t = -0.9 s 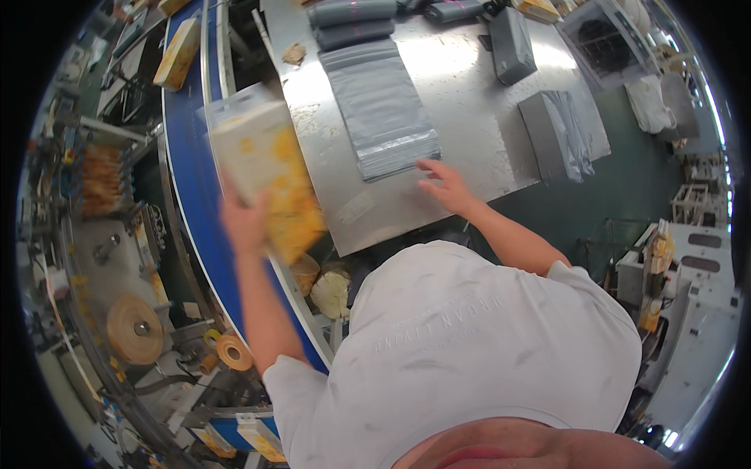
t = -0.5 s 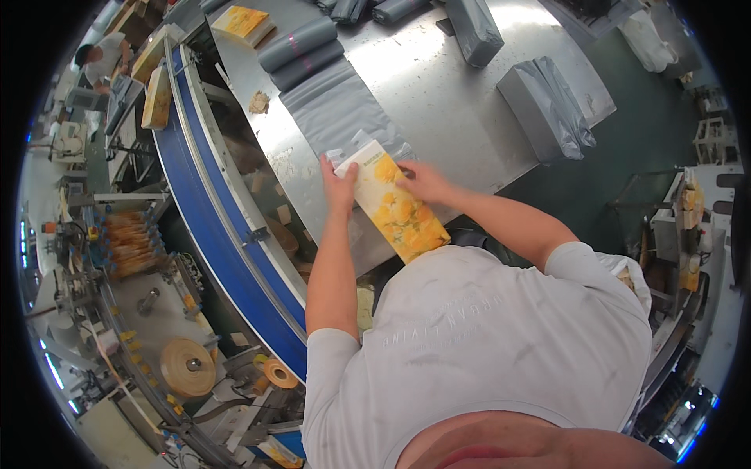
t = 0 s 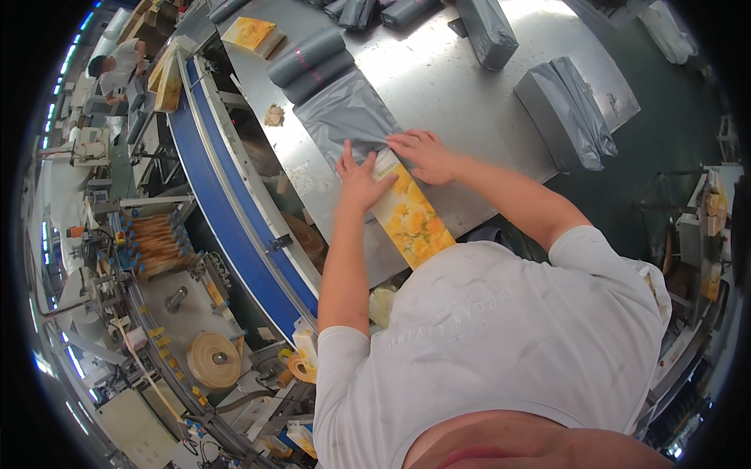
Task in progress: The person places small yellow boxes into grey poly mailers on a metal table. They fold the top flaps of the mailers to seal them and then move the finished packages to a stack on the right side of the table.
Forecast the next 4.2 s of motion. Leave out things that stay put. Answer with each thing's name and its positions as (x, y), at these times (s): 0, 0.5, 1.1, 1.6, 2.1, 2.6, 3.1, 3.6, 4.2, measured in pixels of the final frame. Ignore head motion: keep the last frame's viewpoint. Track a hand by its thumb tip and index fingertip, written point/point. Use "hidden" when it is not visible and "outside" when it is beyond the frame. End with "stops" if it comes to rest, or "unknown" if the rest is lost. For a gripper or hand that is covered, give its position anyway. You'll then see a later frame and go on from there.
grey poly mailer: (349, 118) (334, 149) (406, 187) (387, 154) (393, 166) (386, 155) (382, 137) (525, 129) (538, 128)
left hand: (390, 177)/(371, 159) (367, 195)/(354, 188) (404, 251)/(403, 250) (394, 234)/(392, 228) (397, 247)/(391, 230) (390, 228)/(388, 227) (373, 184)/(361, 180) (450, 231)/(451, 217) (335, 344)/(323, 344)
right hand: (416, 169)/(390, 144) (402, 155)/(398, 146) (465, 239)/(467, 237) (401, 232)/(399, 228) (542, 256)/(544, 253) (455, 203)/(447, 203) (413, 167)/(419, 145) (550, 169)/(551, 148) (501, 157)/(511, 140)

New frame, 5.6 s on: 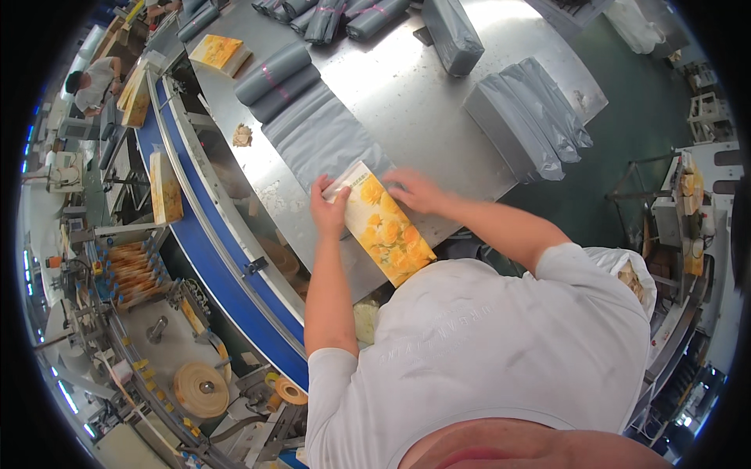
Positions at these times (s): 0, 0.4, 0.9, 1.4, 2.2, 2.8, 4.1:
grey poly mailer: (325, 141) (318, 132) (316, 147) (370, 203) (357, 181) (345, 174) (498, 148)
left hand: (349, 188)/(332, 175) (366, 194)/(345, 177) (338, 215)/(324, 205) (374, 264)/(371, 264) (373, 265)/(370, 263) (358, 251)/(356, 250) (378, 222)/(361, 197)
right hand: (392, 196)/(383, 178) (378, 171)/(355, 148) (380, 167)/(380, 164) (431, 239)/(432, 239) (449, 262)/(451, 257) (419, 212)/(411, 210) (452, 194)/(449, 166)

